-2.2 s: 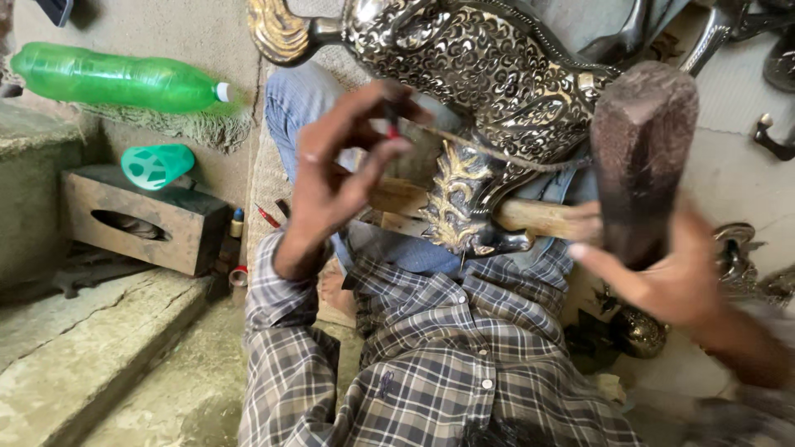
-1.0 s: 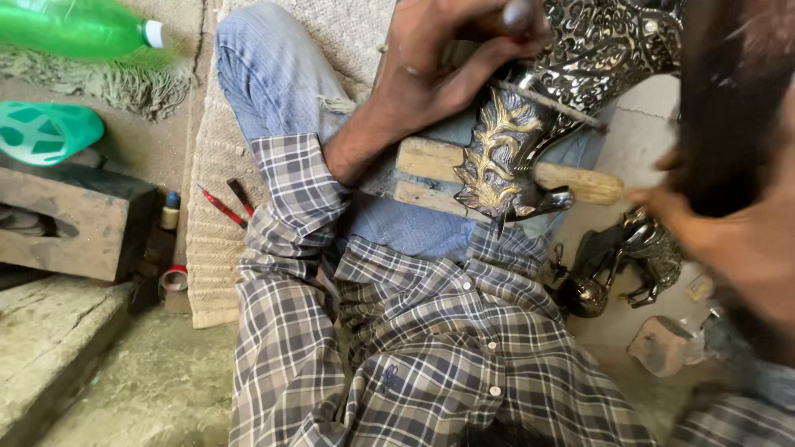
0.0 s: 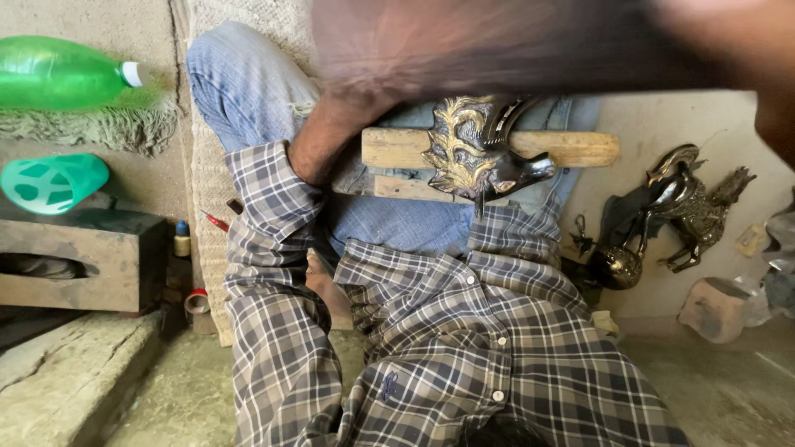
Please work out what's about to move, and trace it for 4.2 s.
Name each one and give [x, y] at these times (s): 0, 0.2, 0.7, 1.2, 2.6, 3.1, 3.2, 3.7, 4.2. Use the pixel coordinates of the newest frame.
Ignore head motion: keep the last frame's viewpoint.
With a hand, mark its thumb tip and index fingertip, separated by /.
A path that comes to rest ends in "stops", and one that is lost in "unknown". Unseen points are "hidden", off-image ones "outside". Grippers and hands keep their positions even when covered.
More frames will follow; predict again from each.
dark wooden mallet bar: [559, 45] [548, 34] [570, 23] outside [591, 13] [597, 5] outside [598, 3] [597, 18]
small chisel with red band: hidden hidden hidden hidden hidden hidden [457, 23] [459, 41] [459, 54]
right hand: [660, 116]/[684, 42] [657, 114]/[680, 38] [641, 106]/[659, 32] [685, 100]/[705, 21] [680, 86]/[686, 1] [678, 81]/outside [676, 80]/outside [666, 70]/outside [658, 68]/outside

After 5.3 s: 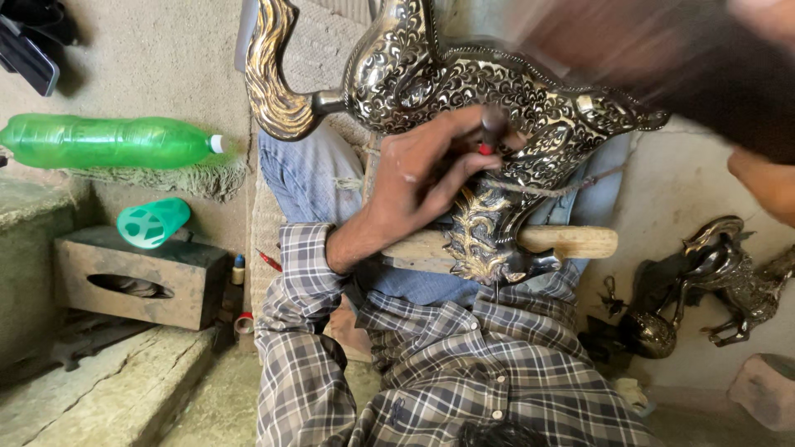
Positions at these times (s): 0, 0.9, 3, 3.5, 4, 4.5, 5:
dark wooden mallet bar: [665, 62] [513, 190] [473, 204] [494, 188] [531, 184] [702, 241] [757, 217]
small chisel with red band: [488, 140] [381, 131] hidden hidden hidden [429, 94] [471, 133]
engraved metal horse figurine with gold mane: [491, 99] [491, 99] hidden hidden [480, 97] [501, 114] [501, 114]
left hand: [494, 161]/[501, 120] [374, 142]/[377, 109] unknown
right hand: [701, 142]/[678, 61] [508, 249]/[543, 189] [424, 266]/[429, 252] [441, 244]/[454, 206] [480, 246]/[496, 218] [622, 227]/[658, 218] [711, 213]/[737, 197]

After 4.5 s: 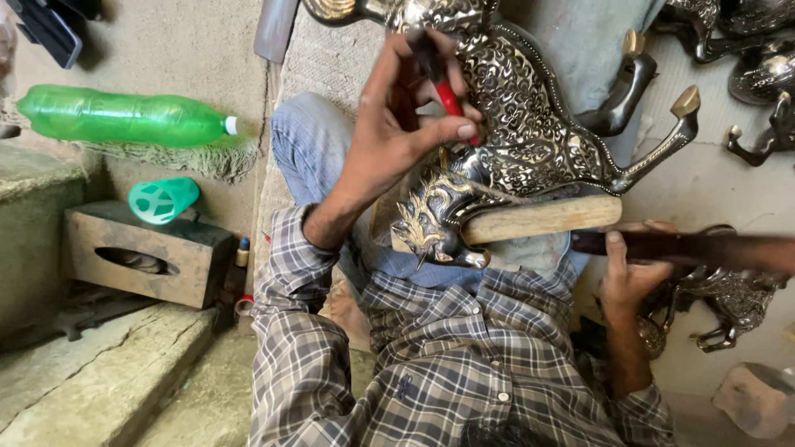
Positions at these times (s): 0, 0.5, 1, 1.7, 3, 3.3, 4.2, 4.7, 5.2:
dark wooden mallet bar: [696, 248] [750, 226] [697, 178] [619, 109] [604, 76] [650, 43] [653, 47] [598, 98] [629, 73]
small chisel with red band: [443, 87] [481, 127] [497, 138] [495, 146] [479, 133] [481, 134] [478, 135] [486, 142] [487, 143]
left hand: [469, 121]/[455, 49] [492, 155]/[492, 89] [496, 174]/[502, 106] [494, 175]/[502, 114] [487, 165]/[477, 98] [486, 167]/[485, 104] [484, 165]/[475, 103] [485, 171]/[486, 109] [484, 175]/[489, 118]
right hand: [619, 232]/[655, 224] [707, 220]/[732, 206] [733, 177]/[758, 167] [701, 156]/[687, 84] [677, 122]/[656, 37] [677, 119]/[646, 24] [689, 124]/[652, 1] [700, 141]/[645, 52] [691, 144]/[652, 48]

